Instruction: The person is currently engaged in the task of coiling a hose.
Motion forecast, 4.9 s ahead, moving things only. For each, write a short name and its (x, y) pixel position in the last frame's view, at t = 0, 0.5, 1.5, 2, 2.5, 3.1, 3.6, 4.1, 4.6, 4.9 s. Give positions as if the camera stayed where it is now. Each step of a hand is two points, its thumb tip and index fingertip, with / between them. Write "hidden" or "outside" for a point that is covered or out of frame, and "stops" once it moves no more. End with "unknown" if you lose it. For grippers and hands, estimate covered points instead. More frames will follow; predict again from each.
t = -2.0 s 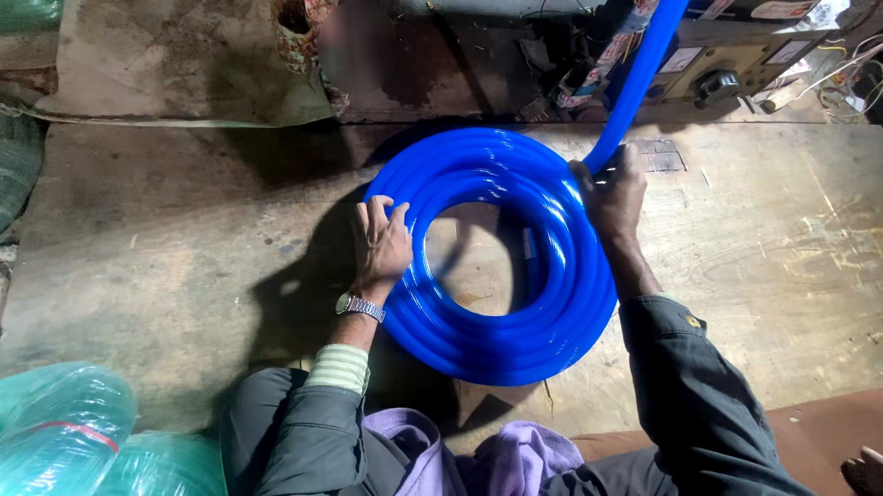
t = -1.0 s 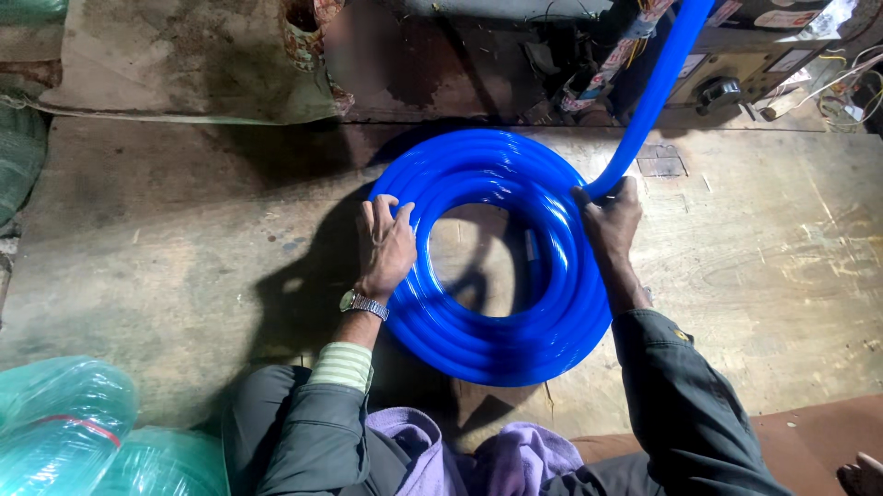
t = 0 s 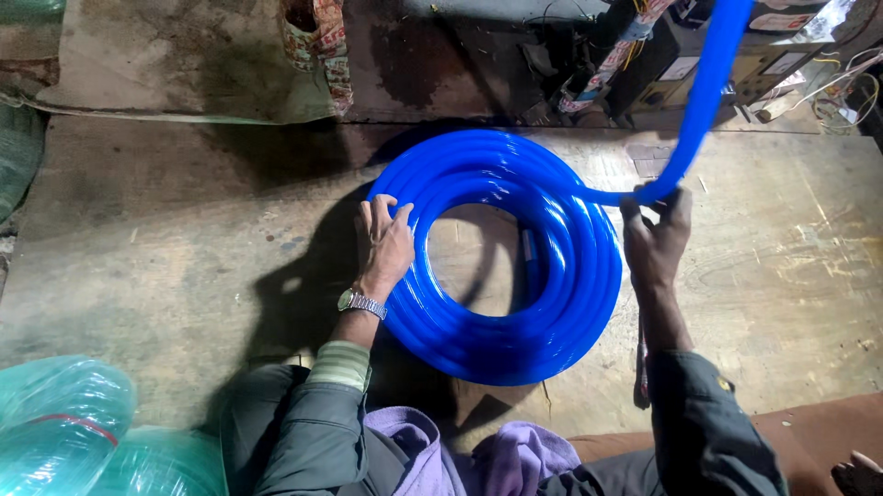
blue coiled hose: (499, 187) (499, 189) (494, 188) (500, 190) (513, 195) (534, 199) (587, 194) (578, 208) (549, 196) (534, 190)
left hand: (404, 230)/(408, 211) (405, 230)/(407, 208) (406, 232)/(408, 211) (406, 229)/(410, 209) (425, 216)/(432, 204) (561, 210)/(556, 173) (653, 229)/(619, 171) (552, 271)/(546, 249) (489, 253)/(502, 230) (470, 252)/(485, 232)
right hand: (626, 196)/(649, 184) (588, 219)/(618, 216) (585, 243)/(611, 228) (600, 266)/(619, 249) (579, 291)/(605, 277) (577, 311)/(591, 294) (575, 309)/(585, 293) (587, 300)/(616, 265) (599, 266)/(594, 269) (572, 271)/(593, 263)

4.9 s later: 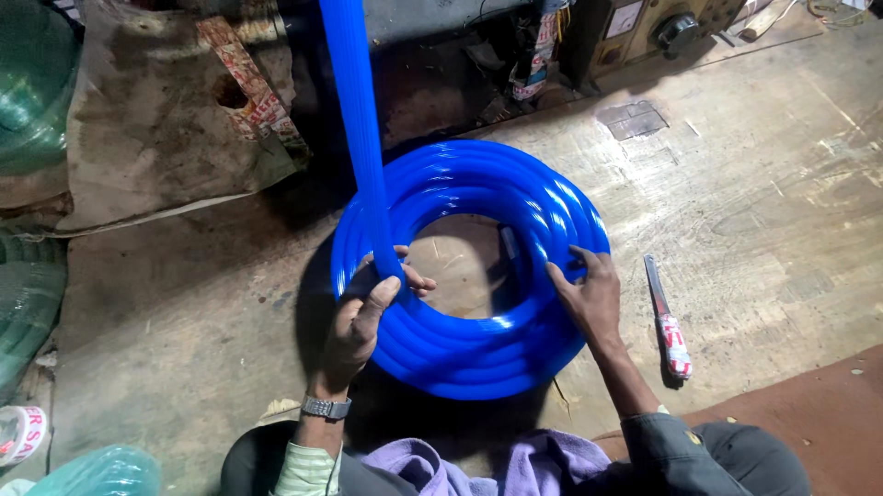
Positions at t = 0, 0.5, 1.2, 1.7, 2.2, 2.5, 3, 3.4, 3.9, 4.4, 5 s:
blue coiled hose: (466, 196) (464, 193) (466, 193) (466, 192) (464, 192) (463, 193) (454, 195) (449, 196) (443, 199) (441, 200) (435, 205)
left hand: (388, 280)/(407, 254) (396, 280)/(411, 262) (400, 277)/(410, 265) (399, 277)/(408, 261) (380, 252)/(387, 251) (379, 250)/(375, 246) (373, 247)/(347, 235) (387, 249)/(366, 238) (384, 253)/(365, 236) (384, 260)/(369, 237) (385, 263)/(368, 234)
right hand: (545, 263)/(569, 248) (545, 271)/(561, 252) (547, 270)/(558, 252) (498, 310)/(502, 295) (492, 345)/(486, 326) (497, 348)/(493, 329) (496, 351)/(495, 334) (491, 350)/(489, 334) (453, 354)/(448, 336) (448, 353)/(444, 334) (406, 321)/(405, 300)

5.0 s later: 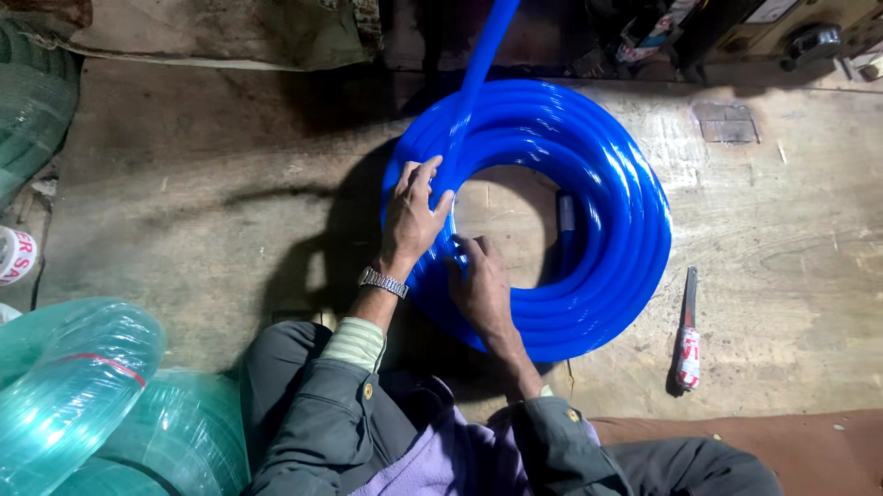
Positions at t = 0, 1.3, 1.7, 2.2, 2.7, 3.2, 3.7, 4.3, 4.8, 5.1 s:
left hand: (448, 193)/(439, 157) (445, 199)/(451, 173) (444, 198)/(448, 173) (441, 199)/(449, 173) (444, 201)/(451, 179) (440, 200)/(447, 178) (441, 202)/(447, 178) (444, 209)/(448, 183) stops

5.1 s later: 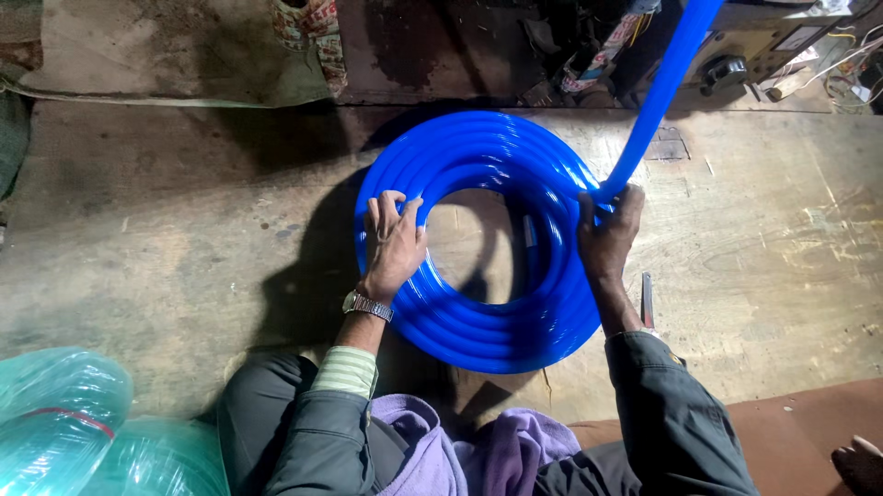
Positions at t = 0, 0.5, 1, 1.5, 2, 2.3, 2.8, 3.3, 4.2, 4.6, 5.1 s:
blue coiled hose: (497, 174) (494, 175) (495, 176) (499, 174) (512, 174) (522, 174) (530, 177) (569, 186) (549, 181) (525, 175) (524, 173)
left hand: (417, 232)/(420, 204) (415, 229)/(420, 206) (412, 231)/(416, 208) (414, 229)/(417, 204) (425, 220)/(431, 203) (437, 216)/(444, 205) (509, 191)/(511, 181) (615, 177)/(575, 118) (475, 213)/(487, 196) (470, 215)/(483, 200) (465, 220)/(479, 207)
right hand: (582, 190)/(607, 186) (613, 179)/(644, 151) (624, 210)/(662, 203) (597, 232)/(633, 229) (585, 260)/(620, 251) (575, 271)/(609, 260) (567, 280)/(580, 267) (571, 284)/(576, 263) (553, 289)/(544, 267) (552, 300)/(543, 275) (542, 302)/(531, 282)

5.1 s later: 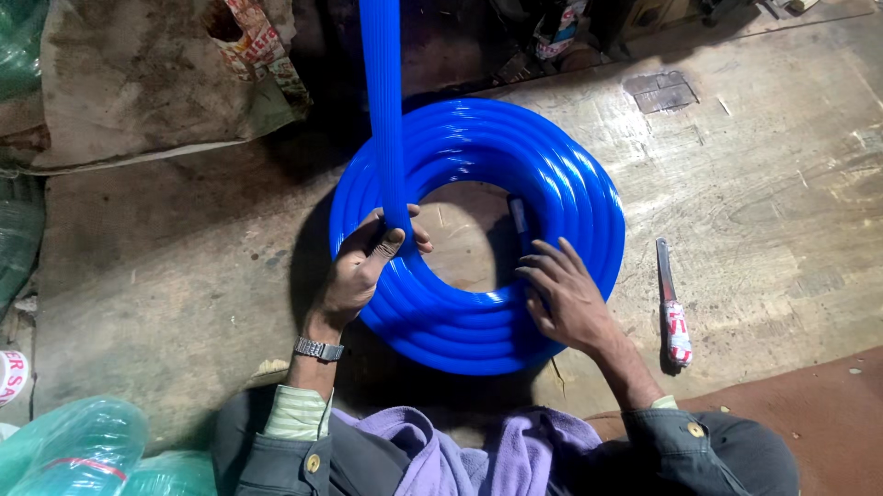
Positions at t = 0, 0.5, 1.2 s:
left hand: (401, 227)/(421, 209) (392, 224)/(410, 210) (399, 215)/(370, 191)
right hand: (527, 294)/(513, 273) (508, 295)/(496, 282) (513, 301)/(503, 289)

